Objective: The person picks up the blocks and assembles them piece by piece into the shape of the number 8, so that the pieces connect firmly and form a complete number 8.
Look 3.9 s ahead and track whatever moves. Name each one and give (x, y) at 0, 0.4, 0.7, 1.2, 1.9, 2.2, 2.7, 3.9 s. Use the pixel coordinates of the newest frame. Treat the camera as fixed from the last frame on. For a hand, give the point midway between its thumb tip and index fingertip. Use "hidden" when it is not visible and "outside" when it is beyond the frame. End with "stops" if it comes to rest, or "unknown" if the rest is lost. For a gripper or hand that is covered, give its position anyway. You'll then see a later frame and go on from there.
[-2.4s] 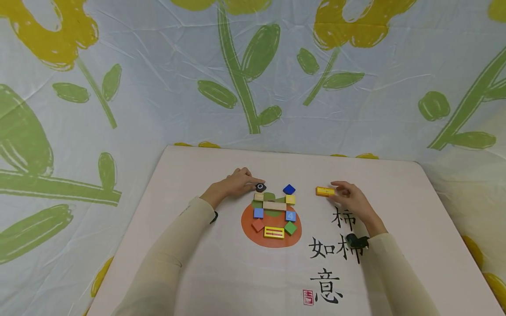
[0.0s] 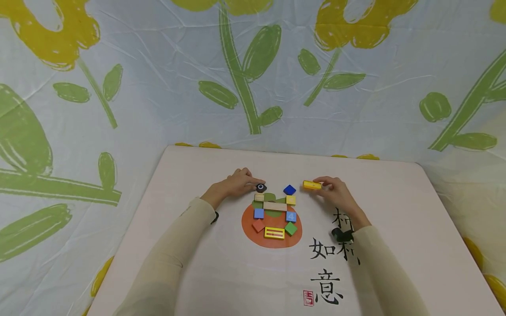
yellow rectangular block: (312, 185) (300, 182) (288, 180) (279, 181) (275, 185) stops
right hand: (316, 187) (304, 184) (291, 182) (282, 182) (278, 185) stops

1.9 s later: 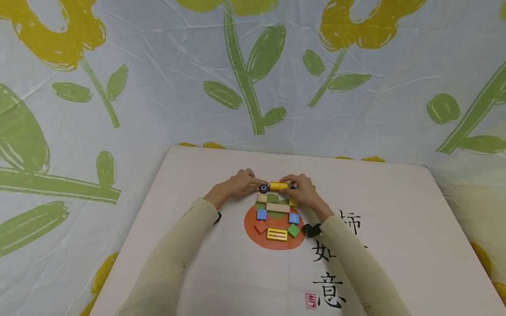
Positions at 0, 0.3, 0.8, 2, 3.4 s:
right hand: (281, 187) (281, 187) (281, 187) (281, 187) (302, 182)

